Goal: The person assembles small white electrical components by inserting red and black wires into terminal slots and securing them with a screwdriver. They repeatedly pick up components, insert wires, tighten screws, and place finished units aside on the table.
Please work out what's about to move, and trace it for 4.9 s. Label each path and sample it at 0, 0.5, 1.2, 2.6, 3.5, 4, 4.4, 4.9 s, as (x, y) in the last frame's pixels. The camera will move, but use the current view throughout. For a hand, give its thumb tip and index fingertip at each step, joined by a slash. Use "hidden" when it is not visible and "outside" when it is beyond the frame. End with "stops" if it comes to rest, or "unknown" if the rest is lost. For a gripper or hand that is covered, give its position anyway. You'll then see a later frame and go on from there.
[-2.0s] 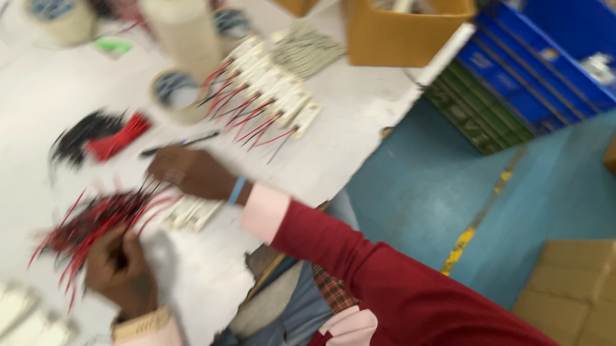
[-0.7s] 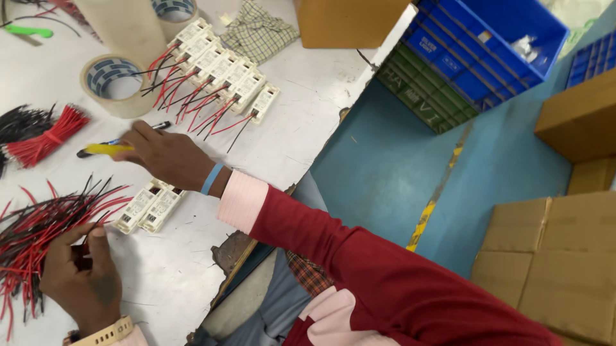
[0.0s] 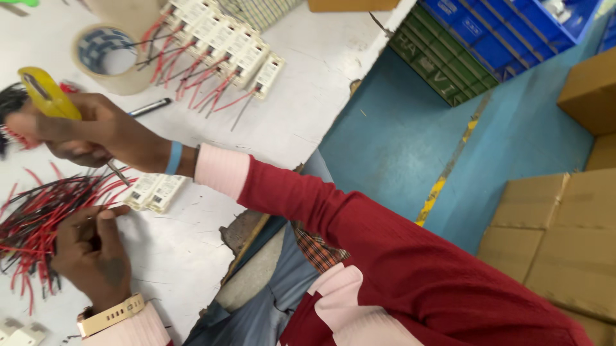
yellow-handled screwdriver: (75, 123) (84, 113) (129, 115) (120, 147) (113, 142) (123, 137) (130, 137) (122, 136)
short black wire: (108, 208) (99, 206) (105, 205) (114, 214) (116, 209) (101, 218) (108, 216) (117, 208)
left hand: (103, 214)/(98, 215) (103, 211)/(101, 215) (112, 208)/(106, 208) (122, 211)/(114, 215) (125, 204)/(116, 206) (107, 214)/(94, 202) (118, 211)/(113, 215) (129, 203)/(120, 205)
right hand: (51, 127)/(43, 139) (60, 133)/(33, 93) (122, 137)/(115, 129) (107, 179)/(99, 163) (103, 170)/(101, 159) (107, 162)/(110, 147) (113, 164)/(118, 149) (109, 164)/(107, 152)

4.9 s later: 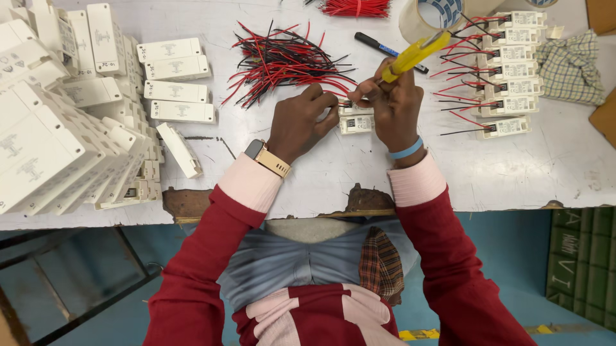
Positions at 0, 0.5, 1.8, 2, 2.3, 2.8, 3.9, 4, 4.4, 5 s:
yellow-handled screwdriver: (395, 71) (395, 74) (394, 63) (378, 73) (378, 73) (378, 73) (378, 73) (378, 73) (391, 78) (391, 83)
small white electrical component: (358, 108) (358, 108) (358, 108) (366, 101) (362, 106) (512, 127) (521, 123) stops
short black wire: (332, 108) (335, 107) hidden hidden hidden (463, 122) (477, 124) stops
short red wire: hidden hidden hidden hidden hidden hidden hidden hidden (341, 103) (358, 105)
left hand: (337, 112)/(332, 107) (336, 110)/(331, 107) (333, 102)/(344, 95) (332, 98)/(344, 92) (343, 92)/(349, 87) (348, 100)/(348, 95) (339, 107)/(339, 102) (331, 98)/(334, 89) (333, 93)/(333, 92) (352, 109)/(351, 100)
right hand: (368, 80)/(378, 71) (369, 82)/(378, 75) (396, 75)/(404, 73) (365, 110)/(376, 90) (368, 110)/(372, 93) (532, 125)/(523, 122) (410, 123)/(414, 116) (392, 106)/(399, 99) (402, 105)/(408, 103) (395, 115)/(394, 110)

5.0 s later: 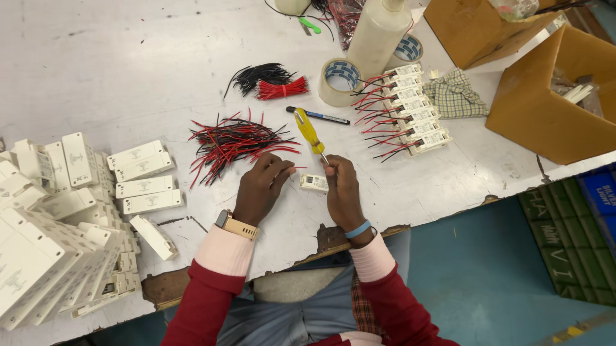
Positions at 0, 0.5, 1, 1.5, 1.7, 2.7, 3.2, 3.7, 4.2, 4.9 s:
yellow-handled screwdriver: (317, 145) (356, 163) outside (438, 331) (385, 311) (316, 190) (306, 100) (327, 111) (330, 128) (323, 129)
short red wire: (296, 168) (294, 169) (304, 169) (308, 173) (311, 175) hidden hidden hidden (280, 171) (284, 170)
left hand: (293, 172)/(290, 166) (288, 169)/(286, 166) (294, 169)/(292, 167) (292, 174)/(289, 172) (292, 175)/(290, 173) (285, 175)/(283, 173) (298, 184)/(293, 166) (311, 175)/(301, 157) (284, 176)/(284, 169) (289, 175)/(287, 171)
right hand: (328, 167)/(327, 163) (343, 178)/(351, 165) (375, 318)/(349, 314) outside/(368, 336) (344, 312)/(324, 301) (308, 203)/(314, 198) (289, 99)/(296, 118) (311, 109)/(307, 116) (338, 109)/(330, 137) (315, 116)/(321, 133)

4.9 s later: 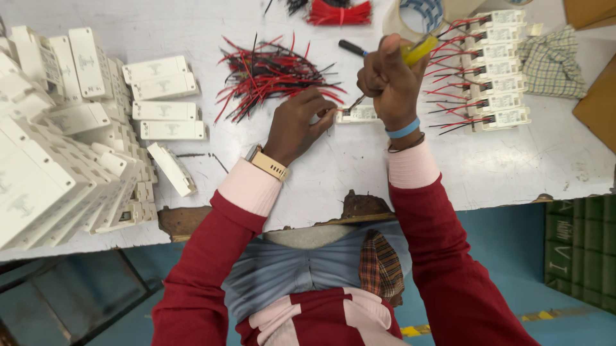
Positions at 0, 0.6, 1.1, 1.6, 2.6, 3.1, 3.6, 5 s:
yellow-handled screwdriver: (397, 65) (407, 65) (363, 78) (378, 77) (369, 85) (372, 86) (358, 84) (370, 80)
short red wire: (335, 110) (331, 117) (327, 126) stops
left hand: (333, 114)/(331, 109) (333, 112)/(331, 107) (316, 83)/(318, 71) (321, 90)/(324, 75) (306, 89)/(312, 77) (302, 86)/(301, 69) (218, 206)/(203, 186) outside
right hand: (395, 45)/(390, 71) (407, 25)/(388, 50) (351, 83)/(348, 73) (373, 82)/(361, 70) (353, 92)/(353, 81) (345, 97)/(356, 83) (341, 77)/(343, 68) (346, 84)/(356, 70)

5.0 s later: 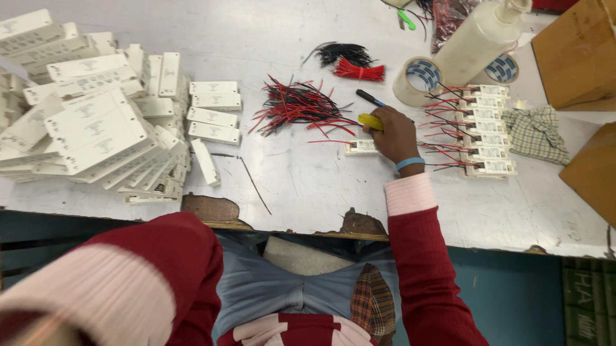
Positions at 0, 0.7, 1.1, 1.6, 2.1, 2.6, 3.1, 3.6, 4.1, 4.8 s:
yellow-handled screwdriver: (383, 126) (388, 123) (379, 141) (404, 97) (395, 102) (393, 101) (386, 108) (381, 108) (414, 93) (399, 121)
small white electrical component: (364, 147) (364, 147) (364, 147) (364, 147) (364, 147) (364, 147) (364, 147) (364, 147) (376, 140) (370, 154)
short black wire: hidden hidden (355, 129) (351, 141) (349, 140) (350, 139) (351, 136) hidden hidden hidden
left hand: (77, 166)/(61, 160) (219, 126)/(197, 100) (356, 136)/(357, 125) (349, 144)/(348, 141) (347, 145)/(346, 141) (347, 145)/(346, 142) (348, 144)/(345, 141) (353, 143)/(351, 140) stops
right hand: (364, 126)/(373, 118) (376, 123)/(376, 117) (366, 136)/(365, 130) (445, 67)/(409, 101) (432, 72)/(399, 105) (428, 74)/(397, 112) (417, 82)/(388, 119) (409, 87)/(382, 117) (414, 82)/(403, 86) (374, 165)/(375, 147)

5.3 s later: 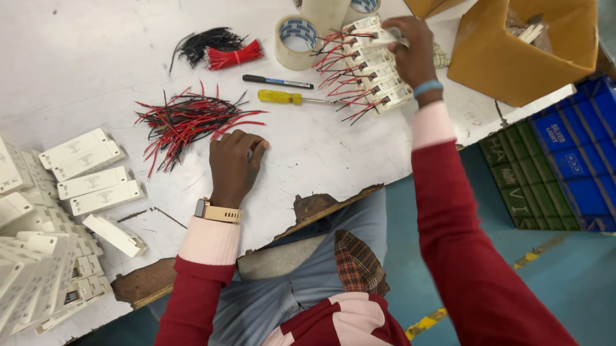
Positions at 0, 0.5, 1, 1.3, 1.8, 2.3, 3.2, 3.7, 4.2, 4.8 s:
small white electrical component: (387, 37) (371, 21) (373, 24) (359, 26) stops
pair of white electrical components: (99, 189) (99, 189) (99, 189) (99, 189) (99, 189) (99, 189) (120, 182) (142, 175) (250, 167) (252, 175)
short red wire: (348, 35) (337, 29) (338, 31) (324, 34) stops
short black wire: (346, 32) (338, 23) (338, 24) (323, 29) stops
left hand: (266, 143)/(262, 145) (267, 143)/(262, 144) (268, 140)/(263, 141) (214, 134)/(208, 121) (200, 126)/(195, 125) (127, 177)/(121, 161) (130, 205)/(105, 167) (173, 185)/(107, 146) (258, 190)/(231, 149) (252, 201)/(225, 169)
right hand: (387, 43)/(385, 25) (370, 33)/(364, 13) (382, 22)/(373, 2) (282, 85)/(276, 77) (262, 82)/(251, 77) (243, 126)/(246, 120) (244, 126)/(246, 123) (242, 130)/(245, 124) (236, 140)/(237, 130) (245, 134)/(246, 128)

